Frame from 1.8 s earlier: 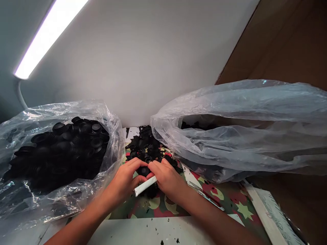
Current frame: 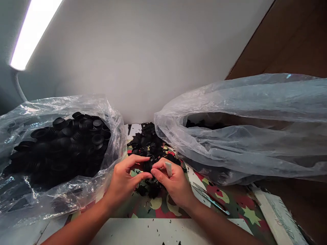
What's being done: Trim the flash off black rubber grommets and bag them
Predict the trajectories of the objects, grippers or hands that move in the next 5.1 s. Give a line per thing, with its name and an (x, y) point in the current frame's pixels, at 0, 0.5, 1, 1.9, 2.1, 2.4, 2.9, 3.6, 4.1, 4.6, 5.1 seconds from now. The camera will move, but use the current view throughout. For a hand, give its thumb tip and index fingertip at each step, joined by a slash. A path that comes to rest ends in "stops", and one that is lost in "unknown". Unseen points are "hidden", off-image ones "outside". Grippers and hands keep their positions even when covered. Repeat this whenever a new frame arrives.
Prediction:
white-handled trimming tool: (169, 169) (176, 164) (173, 164) (168, 157) (169, 156) (164, 177) (148, 200) (157, 184) (162, 174) (169, 172) (151, 197)
black rubber grommet: (147, 167) (151, 169) (150, 170) (149, 170) (150, 171) (149, 171) (142, 175) (147, 169) (147, 166) (148, 170) (143, 174)
left hand: (151, 173)/(149, 161) (151, 175)/(148, 163) (148, 172)/(148, 165) (153, 176)/(150, 167) (151, 174)/(147, 170) (150, 174)/(148, 173) (143, 175)/(148, 176) (150, 175)/(150, 164) (150, 171)/(145, 160) (149, 172)/(150, 166) (141, 173)/(147, 175)
right hand: (153, 167)/(154, 175) (156, 167)/(162, 175) (153, 168)/(160, 175) (152, 167)/(158, 177) (153, 168)/(160, 178) (153, 170)/(152, 169) (152, 174)/(149, 178) unknown

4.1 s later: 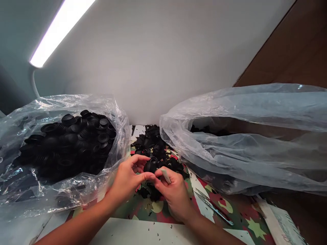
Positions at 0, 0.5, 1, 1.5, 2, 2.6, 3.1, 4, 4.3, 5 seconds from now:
white-handled trimming tool: (166, 176) (173, 174) (155, 197) (145, 198) (199, 180) (179, 214) (169, 216) (187, 202) (183, 208) (191, 199)
black rubber grommet: (151, 167) (152, 171) (147, 175) (146, 179) (145, 176) (144, 178) (143, 176) (147, 173) (149, 174) (151, 172)
left hand: (154, 172)/(149, 161) (153, 173)/(154, 167) (144, 174)/(151, 175) (143, 178)/(149, 183) (150, 179)/(147, 183) (144, 180)/(147, 185) (144, 179)/(146, 184) (153, 177)/(146, 178) (154, 178)/(148, 179) (154, 174)/(149, 173)
right hand: (150, 174)/(155, 182) (159, 167)/(160, 169) (157, 175)/(151, 175) (155, 174)/(153, 180) (180, 170)/(162, 173) (155, 186)/(152, 191) (154, 181)/(148, 187) (159, 178)/(158, 185) (161, 174)/(156, 179) (161, 176)/(161, 184)

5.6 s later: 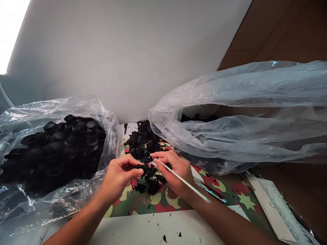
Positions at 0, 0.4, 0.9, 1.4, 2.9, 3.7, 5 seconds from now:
white-handled trimming tool: (181, 180) (183, 189) (180, 192) (176, 183) (156, 187) (149, 201) (175, 160)
black rubber grommet: (143, 168) (143, 167) (143, 168) (144, 172) (143, 168) (142, 169) (140, 162)
left hand: (144, 170)/(142, 168) (144, 168)/(140, 166) (146, 169)/(141, 168) (148, 173)/(145, 172) (150, 173)/(149, 167) (146, 170)/(144, 171) (136, 156)/(142, 153)
right hand: (156, 160)/(155, 166) (153, 171)/(155, 178) (152, 170)/(153, 179) (155, 161)/(152, 167) (151, 168)/(144, 166) (153, 169)/(147, 174) (161, 153)/(156, 161)

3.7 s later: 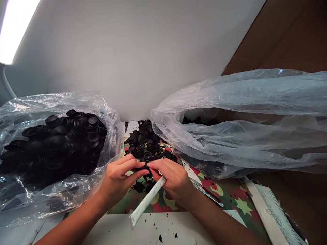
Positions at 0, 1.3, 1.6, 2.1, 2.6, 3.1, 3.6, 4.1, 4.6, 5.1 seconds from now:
white-handled trimming tool: (148, 200) (175, 161) (172, 173) (163, 172) (190, 166) (185, 176) (177, 185) (174, 180) (178, 168) (160, 169)
black rubber grommet: (143, 167) (141, 160) (121, 152) (76, 119) hidden hidden hidden hidden hidden hidden
black rubber grommet: hidden hidden hidden hidden (147, 156) (146, 154) (146, 159) (149, 162) (145, 157) (147, 164)
left hand: (146, 169)/(144, 170) (137, 155)/(142, 152) (123, 147)/(130, 146) (77, 114)/(82, 113) (150, 163)/(150, 157) (146, 155)/(143, 150) (148, 161)/(139, 162) (150, 167)/(140, 169) (144, 158)/(142, 148) (152, 169)/(153, 160)
right hand: (154, 168)/(147, 173) (162, 153)/(156, 160) (159, 163)/(157, 172) (157, 162)/(157, 176) (176, 151)/(162, 162) (160, 155)/(161, 159) (153, 165)/(153, 170) (158, 157)/(155, 162) (158, 155)/(152, 158) (152, 162)/(150, 161)

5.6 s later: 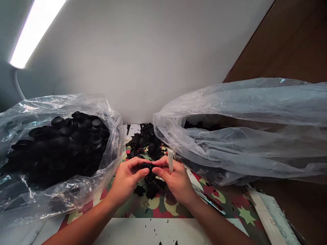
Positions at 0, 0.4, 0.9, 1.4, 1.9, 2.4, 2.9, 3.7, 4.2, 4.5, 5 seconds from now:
white-handled trimming tool: (171, 161) (157, 174) (163, 160) (166, 156) (149, 187) (152, 163) (161, 168) (167, 146) (165, 151) (164, 153) (154, 184)
black rubber grommet: (148, 167) (144, 171) (151, 172) (148, 170) (146, 175) (146, 173) (145, 169) (148, 169) (126, 146) (121, 146) (145, 168)
left hand: (150, 169)/(152, 165) (152, 173)/(155, 171) (155, 174)/(156, 175) (152, 172)/(151, 174) (151, 178)/(151, 180) (153, 177)/(150, 181) (150, 171)/(148, 173) (153, 174)/(150, 168) (129, 146)/(123, 143) (124, 145)/(117, 146) (147, 158)/(142, 167)
right hand: (151, 166)/(153, 167) (155, 166)/(152, 173) (161, 166)/(160, 170) (156, 160)/(153, 164) (153, 173)/(149, 178) (162, 163)/(158, 165) (153, 167)/(151, 170) (162, 156)/(163, 160) (168, 158)/(170, 163) (169, 160)/(171, 164) (153, 171)/(144, 169)

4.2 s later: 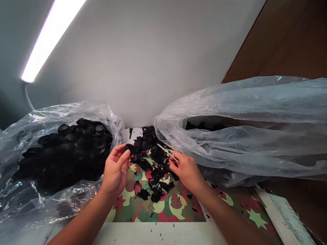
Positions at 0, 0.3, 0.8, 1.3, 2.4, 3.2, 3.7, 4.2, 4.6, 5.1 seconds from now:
white-handled trimming tool: (168, 153) (166, 155) (157, 186) (163, 168) (172, 148) (148, 193) (173, 156) (205, 170) (191, 182) (212, 213)
black rubber grommet: (129, 150) (124, 150) (148, 171) (148, 173) (151, 175) (147, 177) (151, 171) (150, 165) stops
left hand: (131, 150)/(126, 147) (126, 149)/(119, 150) (149, 161)/(145, 170) (156, 177)/(158, 171) (159, 177)/(158, 176) (154, 179)/(156, 180) (155, 175)/(154, 166) (148, 161)/(150, 163) (148, 164)/(145, 158) (149, 162)/(147, 156)
right hand: (171, 160)/(173, 165) (172, 162)/(174, 166) (156, 174)/(147, 172) (158, 167)/(154, 173) (167, 157)/(165, 158) (157, 176)/(154, 181) (165, 160)/(164, 162) (183, 158)/(166, 163) (165, 164)/(163, 162) (184, 172)/(172, 174)

